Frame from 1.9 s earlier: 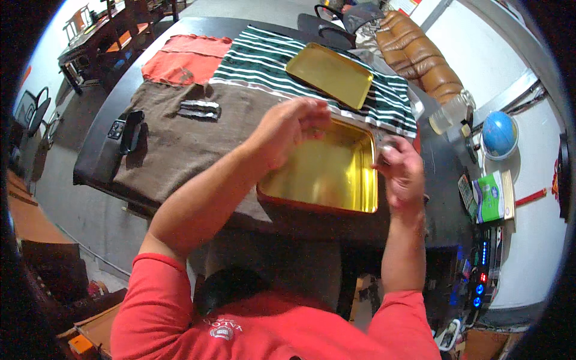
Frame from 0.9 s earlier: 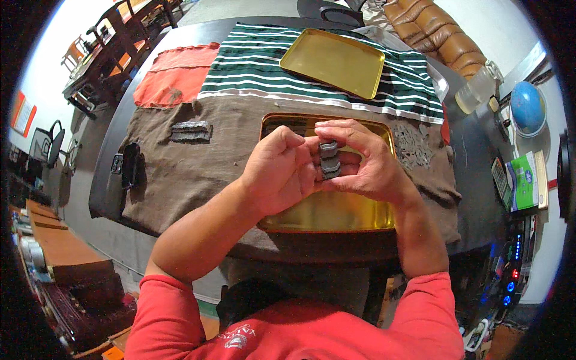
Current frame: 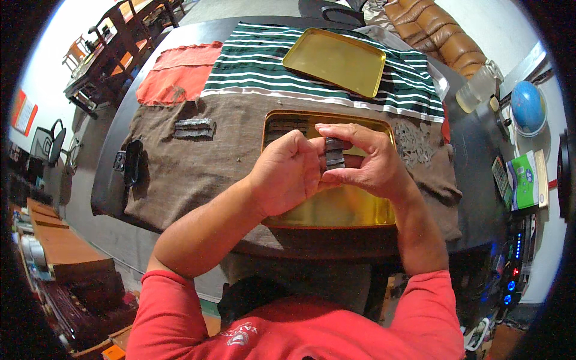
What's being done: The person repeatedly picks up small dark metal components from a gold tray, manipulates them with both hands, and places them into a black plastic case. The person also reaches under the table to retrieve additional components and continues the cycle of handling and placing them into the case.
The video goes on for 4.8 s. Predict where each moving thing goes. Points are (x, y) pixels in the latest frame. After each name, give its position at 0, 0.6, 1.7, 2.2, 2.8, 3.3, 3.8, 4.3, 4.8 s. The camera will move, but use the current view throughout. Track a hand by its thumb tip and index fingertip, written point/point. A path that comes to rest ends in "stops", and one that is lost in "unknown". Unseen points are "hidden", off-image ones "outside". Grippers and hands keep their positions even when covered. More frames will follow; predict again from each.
stack of small dark metal plates: (334, 154) (329, 149) (325, 148) (322, 146) (314, 133) (318, 142) (322, 153) (327, 153) (325, 173)
left hand: (311, 144)/(352, 141) (307, 142)/(347, 142) (306, 137)/(347, 138) (304, 134)/(343, 137) (314, 145)/(321, 108) (314, 171)/(326, 102) (329, 168)/(324, 104) (323, 133)/(323, 160) (331, 143)/(324, 180)
right hand: (324, 181)/(322, 130) (325, 165)/(322, 135) (320, 165)/(314, 129) (320, 168)/(313, 131) (352, 115)/(328, 117) (346, 135)/(317, 153) (325, 183)/(317, 174) (322, 188)/(318, 179) (327, 210)/(328, 200)

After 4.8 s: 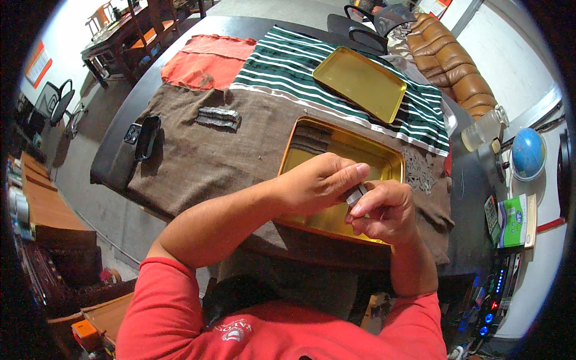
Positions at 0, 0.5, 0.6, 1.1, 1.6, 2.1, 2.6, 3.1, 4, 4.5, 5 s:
stack of small dark metal plates: (356, 193) (356, 180) (357, 194) (359, 170) (359, 170) (358, 179) (353, 178) (354, 180) (365, 170) stops
left hand: (366, 169)/(351, 199) (366, 178)/(360, 196) (366, 175)/(359, 194) (363, 168)/(362, 173) (361, 167)/(358, 172) (361, 161)/(359, 169) (355, 147)/(356, 167) (361, 164)/(359, 176) (358, 174)/(359, 170) (351, 165)/(369, 147) (355, 184)/(356, 172)
right hand: (353, 225)/(356, 216) (352, 213)/(354, 210) (351, 214)/(354, 208) (347, 195)/(351, 195) (347, 198)/(348, 192) (344, 203)/(346, 194) (344, 209)/(346, 201) (344, 209)/(347, 201) (353, 198)/(356, 192) (364, 201)/(369, 191) (384, 176)/(369, 167)

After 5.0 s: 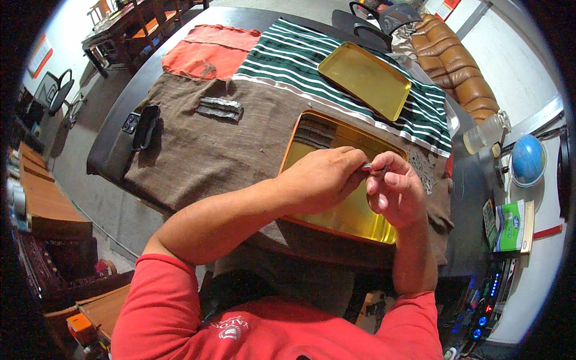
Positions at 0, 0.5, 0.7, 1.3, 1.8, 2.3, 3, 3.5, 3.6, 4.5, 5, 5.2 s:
stack of small dark metal plates: (369, 168) (364, 167) (359, 151) (355, 165) (355, 175) (357, 172) (354, 173) (362, 172) (367, 166) (351, 153) (351, 159) (351, 158)
left hand: (359, 181)/(360, 169) (358, 176)/(357, 173) (355, 161)/(362, 172) (355, 170)/(364, 183) (357, 174)/(364, 186) (352, 164)/(363, 174) (355, 165)/(364, 175) (354, 171)/(361, 186) (349, 170)/(350, 181) (340, 95)/(344, 106) stops
right hand: (389, 175)/(374, 165) (369, 177)/(361, 157) (355, 186)/(380, 132) (342, 189)/(360, 148) (341, 191)/(355, 153) (345, 186)/(360, 150) (336, 189)/(358, 149) (343, 185)/(363, 150) (348, 179)/(366, 146) (338, 170)/(347, 142) (361, 156)/(368, 155) (360, 157)/(369, 160)

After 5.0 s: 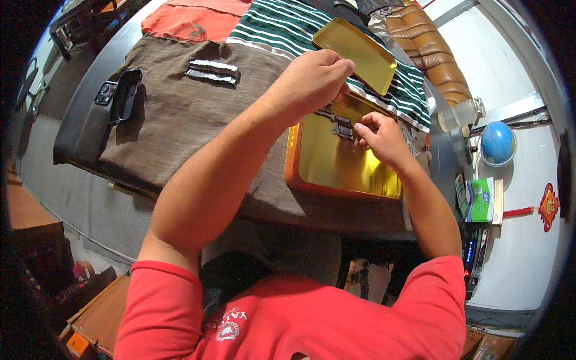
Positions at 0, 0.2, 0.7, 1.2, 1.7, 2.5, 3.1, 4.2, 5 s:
stack of small dark metal plates: (343, 129) (343, 128) (341, 122) (342, 121) (339, 124) (336, 115) (339, 116) (338, 119) (344, 117)
left hand: (350, 65)/(349, 75) (350, 67)/(348, 76) (353, 65)/(349, 75) (353, 64)/(348, 77) (352, 65)/(348, 76) (353, 71)/(348, 79) (354, 74)/(347, 82) stops
right hand: (355, 126)/(359, 126) (352, 127)/(359, 131) (331, 123)/(349, 115) (336, 122)/(349, 115) (341, 121)/(347, 114) (330, 120)/(340, 111) (336, 119)/(344, 114) (337, 113)/(340, 106) (344, 125)/(347, 113)

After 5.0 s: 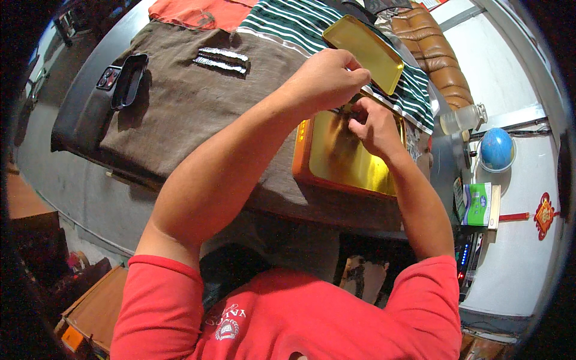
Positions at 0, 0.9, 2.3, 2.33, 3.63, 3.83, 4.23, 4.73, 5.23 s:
stack of small dark metal plates: hidden (335, 76) (327, 75) (327, 75) (344, 97) (350, 105) (361, 120) (361, 130) (370, 146)
left hand: (362, 75)/(356, 80) (331, 58)/(347, 60) (324, 60)/(338, 62) (324, 59)/(338, 61) (352, 92)/(360, 87) (354, 98)/(366, 93) (366, 103)/(381, 111) (371, 128)/(378, 120) (366, 135)/(376, 131)
right hand: (350, 122)/(354, 110) (371, 86)/(371, 89) (351, 120)/(354, 120) (352, 119)/(354, 120) (370, 98)/(370, 98) (359, 101)/(361, 93) (361, 141)/(376, 94) (358, 148)/(368, 109) (355, 159)/(366, 123)

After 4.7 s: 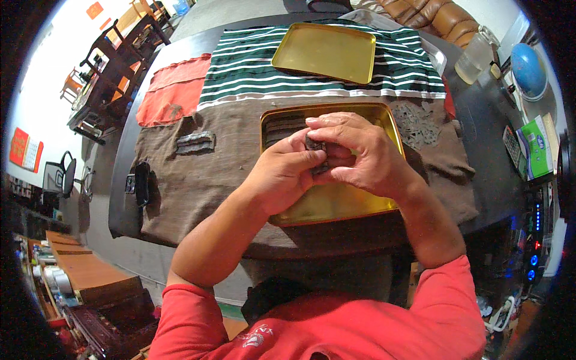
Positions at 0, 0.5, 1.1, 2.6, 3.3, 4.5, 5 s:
stack of small dark metal plates: (317, 155) (332, 168) (319, 156) (319, 154) (316, 156) (327, 161) hidden
left hand: (323, 150)/(338, 132) (323, 159)/(338, 146) (321, 152)/(335, 139) (330, 165)/(333, 132) (320, 159)/(333, 137) (332, 172)/(318, 116) (329, 159)/(338, 161)
right hand: (326, 173)/(312, 131) (320, 189)/(309, 151) (323, 184)/(311, 129) (332, 150)/(334, 151) (325, 179)/(310, 140) (320, 174)/(317, 158) (326, 160)/(327, 150)

